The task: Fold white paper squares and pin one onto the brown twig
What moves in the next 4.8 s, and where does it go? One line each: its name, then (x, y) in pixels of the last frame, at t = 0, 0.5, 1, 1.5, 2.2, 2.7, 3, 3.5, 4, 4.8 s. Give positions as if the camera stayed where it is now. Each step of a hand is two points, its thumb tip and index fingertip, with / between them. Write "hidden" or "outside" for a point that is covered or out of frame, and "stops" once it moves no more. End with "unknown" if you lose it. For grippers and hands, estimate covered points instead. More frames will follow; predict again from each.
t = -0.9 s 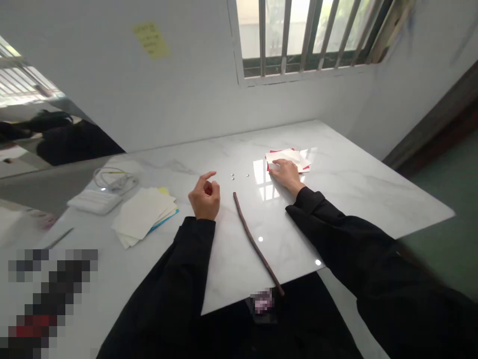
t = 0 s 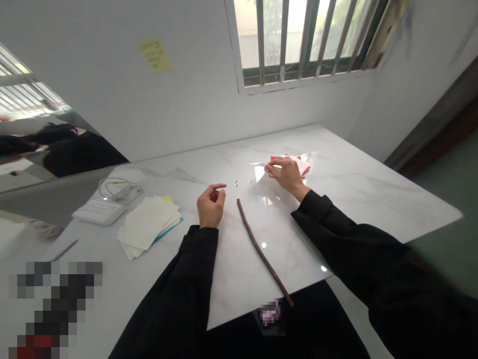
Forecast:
white paper square: (258, 177) (238, 187) (238, 187) (243, 202) (244, 200) (250, 178) (250, 182) (248, 185) (243, 186) (230, 184)
left hand: (225, 190)/(225, 186) (237, 192)/(232, 186) (203, 182)/(229, 178) (237, 192)/(237, 185) (236, 191)/(233, 185) (242, 194)/(239, 192) (241, 194)/(235, 187) (241, 194)/(234, 193) (245, 197)/(244, 192) (234, 190)/(231, 187)

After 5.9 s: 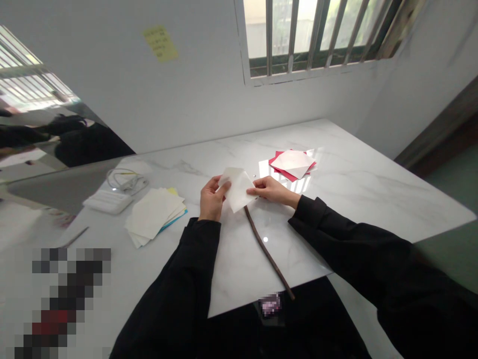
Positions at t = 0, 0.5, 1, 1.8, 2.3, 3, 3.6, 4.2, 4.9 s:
white paper square: (238, 188) (240, 191) (238, 192) (243, 191) (246, 188) stops
left hand: (233, 182)/(227, 177) (233, 181)/(232, 181) (245, 190)/(240, 183) (247, 188)/(245, 186) (237, 182)/(238, 185) (249, 190)/(247, 190) (249, 189)/(247, 187) stops
right hand: (246, 191)/(258, 196) (246, 190)/(260, 194) (245, 191)/(260, 194) (247, 188)/(250, 192) stops

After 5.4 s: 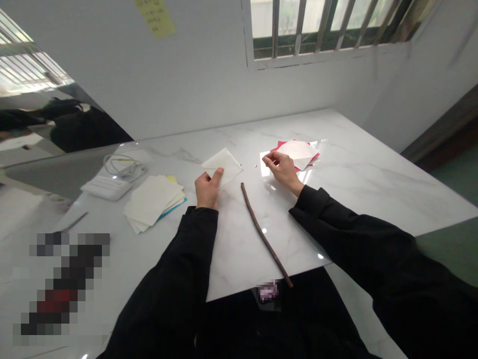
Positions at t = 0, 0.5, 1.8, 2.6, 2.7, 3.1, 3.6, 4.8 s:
white paper square: (223, 167) hidden (241, 175) (217, 167) (222, 169) (243, 176) (247, 179) (243, 177)
small metal pin: (255, 166) (257, 166) (258, 172) (241, 179) stops
right hand: (264, 159)/(264, 162) (258, 166)/(257, 164) (258, 169)/(259, 174) (257, 175)/(260, 178) (255, 174)/(257, 177) (250, 174)/(249, 178) stops

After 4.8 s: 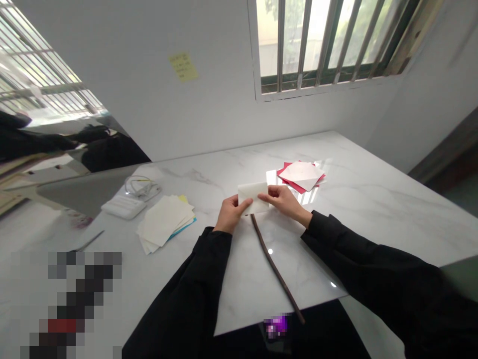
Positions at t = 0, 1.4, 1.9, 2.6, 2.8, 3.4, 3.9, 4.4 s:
white paper square: (253, 197) (244, 192) (252, 197) (253, 198) (251, 196) (251, 196) (252, 194) (253, 193)
small metal pin: (249, 214) (261, 184) (255, 191) (253, 199) (254, 197) (253, 196) (253, 194) hidden
left hand: (253, 199)/(252, 198) (246, 193)/(243, 190) (254, 198)/(253, 194) (254, 197)/(254, 196) (252, 195)/(251, 193) (253, 196)/(252, 191) stops
right hand: (259, 195)/(259, 196) (261, 184)/(261, 184) (256, 193)/(256, 194) (255, 199)/(255, 198) (256, 197)/(256, 198) (255, 197)/(254, 197) (253, 195)/(254, 194) (254, 194)/(257, 170)

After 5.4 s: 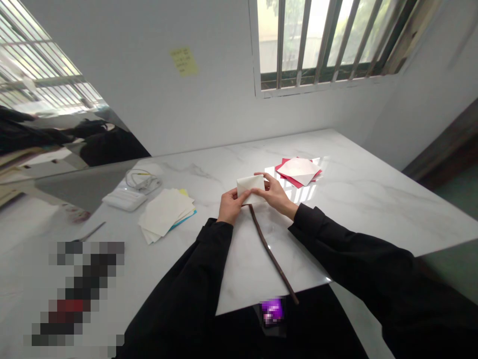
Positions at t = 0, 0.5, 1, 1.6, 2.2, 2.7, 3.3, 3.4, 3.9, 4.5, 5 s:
white paper square: (251, 188) (251, 189) (262, 175) (264, 182) (261, 192) (264, 193) (262, 189) (259, 188) (254, 189) (240, 184) (239, 174)
brown twig: (268, 251) (268, 251) (268, 251) (242, 244) (248, 244) (250, 246) (253, 254) (250, 255) (246, 258) (248, 255) (256, 226)
small metal pin: hidden hidden hidden hidden hidden hidden hidden hidden hidden (240, 184) (241, 175)
left hand: (252, 190)/(251, 188) (252, 190)/(251, 188) (253, 201)/(249, 193) (256, 193)/(253, 184) (255, 190)/(256, 180) (258, 195)/(259, 184) (256, 193)/(258, 184) (254, 190)/(257, 185) (254, 192)/(254, 187) (241, 187)/(240, 184) (237, 184)/(237, 182)
right hand: (251, 190)/(255, 175) (250, 190)/(252, 181) (264, 177)/(262, 175) (264, 183)/(262, 184) (262, 189)/(263, 187) (262, 191)/(264, 189) (261, 189)/(257, 187) (260, 188)/(255, 185) (255, 190)/(251, 187) (253, 188)/(250, 188) (245, 208)/(254, 217)

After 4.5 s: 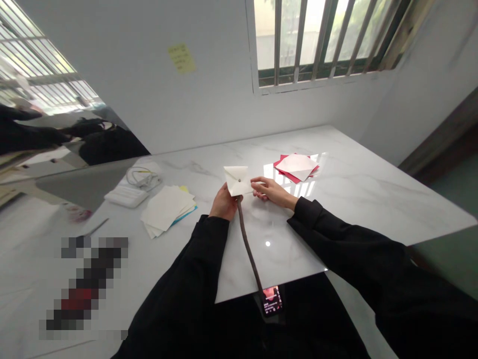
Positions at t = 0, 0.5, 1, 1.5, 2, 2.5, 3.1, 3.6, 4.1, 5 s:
white paper square: (238, 181) (238, 171) (245, 163) (249, 166) (250, 166) (254, 168) (252, 168) (255, 172) (250, 170) (250, 170)
brown twig: (247, 246) (254, 220) (255, 213) (256, 215) (256, 215) (254, 219) (251, 220) (245, 228) stops
small metal pin: (239, 181) (239, 171) (245, 164) (249, 166) (250, 166) (255, 168) (253, 168) (255, 172) (252, 170) (251, 170)
left hand: (240, 183)/(238, 181) (235, 180)/(236, 178) (251, 188)/(248, 183) (255, 190)/(250, 184) (256, 191)/(250, 185) (257, 193)/(254, 186) (255, 192)/(251, 187) (253, 196)/(251, 190) (249, 194)/(247, 189) (249, 193)/(247, 189)
right hand: (251, 184)/(249, 184) (244, 203)/(253, 212) (249, 192)/(255, 203) (260, 173)/(260, 189) (263, 171)/(263, 179) (269, 165)/(270, 182) (272, 162)/(270, 174) (275, 161)/(280, 183) (272, 163)/(275, 185) (268, 166)/(263, 183)

